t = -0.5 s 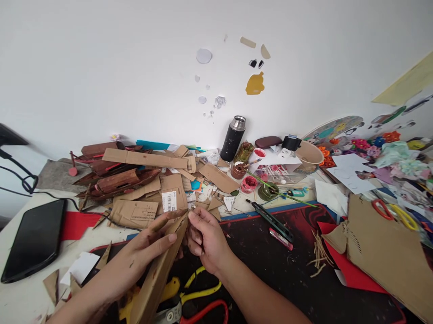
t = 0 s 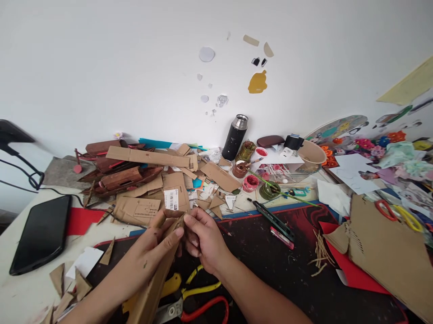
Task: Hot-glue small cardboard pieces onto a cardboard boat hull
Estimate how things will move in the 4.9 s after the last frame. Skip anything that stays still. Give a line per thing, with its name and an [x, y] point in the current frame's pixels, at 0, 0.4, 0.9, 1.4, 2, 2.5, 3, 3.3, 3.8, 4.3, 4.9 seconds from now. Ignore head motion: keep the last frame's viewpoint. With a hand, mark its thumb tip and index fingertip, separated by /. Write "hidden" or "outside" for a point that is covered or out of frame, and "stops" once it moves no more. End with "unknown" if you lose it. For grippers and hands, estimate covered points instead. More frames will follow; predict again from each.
brown cardboard boat hull: [156, 281] [153, 280] [150, 279] [150, 282] [150, 286] [148, 287] [146, 288] [146, 289] [146, 288] [144, 287] [139, 285]
left hand: [187, 225]/[186, 209] [186, 224]/[185, 208] [182, 225]/[180, 208] [182, 226]/[182, 212] [181, 228]/[182, 218] [182, 227]/[186, 217] [185, 228]/[187, 213] [184, 227]/[188, 210] [183, 227]/[186, 210] [180, 228]/[180, 212] [179, 226]/[183, 219]
right hand: [185, 213]/[190, 225] [182, 216]/[187, 228] [189, 209]/[188, 225] [187, 212]/[187, 228] [186, 212]/[186, 230] [186, 212]/[186, 229] [186, 212]/[186, 229] [186, 212]/[186, 229] stops

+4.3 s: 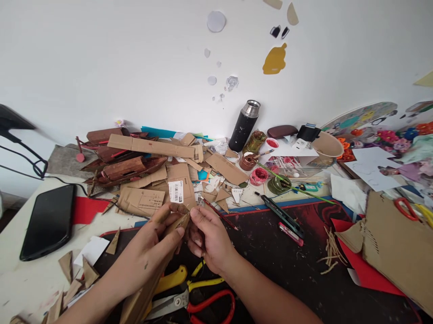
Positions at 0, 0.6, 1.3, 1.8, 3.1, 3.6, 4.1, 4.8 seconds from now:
brown cardboard boat hull: [149, 283] [143, 282] stops
left hand: [185, 223]/[185, 205] [184, 221]/[188, 213] [182, 223]/[182, 216] [182, 223]/[180, 217] [183, 222]/[179, 218] [181, 222]/[182, 214] [183, 225]/[184, 209] [181, 227]/[178, 226]

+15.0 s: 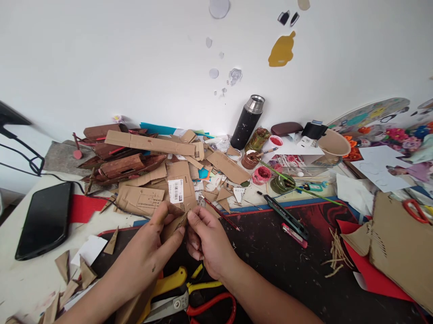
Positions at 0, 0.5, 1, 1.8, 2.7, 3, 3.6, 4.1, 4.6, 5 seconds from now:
left hand: [185, 222]/[184, 222] [186, 222]/[185, 222] [187, 223]/[185, 223] [186, 221]/[185, 221] [187, 222]/[185, 221] [187, 222]/[185, 220] [188, 222]/[186, 221] [188, 222]/[186, 220] [188, 221]/[184, 216] [185, 219]/[181, 214]

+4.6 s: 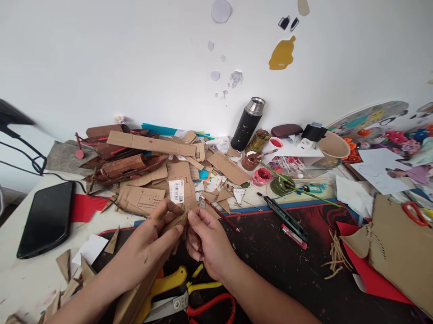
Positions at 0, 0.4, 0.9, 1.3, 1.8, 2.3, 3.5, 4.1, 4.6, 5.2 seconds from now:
brown cardboard boat hull: [145, 282] [141, 283] [137, 286] [138, 289] [143, 286] [148, 283] [149, 280] [163, 279] [153, 274] [149, 231]
left hand: [189, 221]/[185, 217] [186, 219]/[182, 214] [187, 220]/[182, 213] [191, 226]/[190, 209] [191, 226]/[185, 235] [190, 216]/[190, 212] [168, 198]/[162, 222] [178, 219]/[177, 242] [179, 235]/[189, 236] [141, 182]/[159, 180]
right hand: [188, 210]/[190, 225] [187, 212]/[188, 224] [190, 209]/[193, 219] [188, 213]/[192, 216] [188, 212]/[194, 217] [192, 208]/[197, 213] [187, 212]/[194, 217] [195, 206]/[200, 211] [196, 206]/[199, 215] [195, 208]/[198, 221]

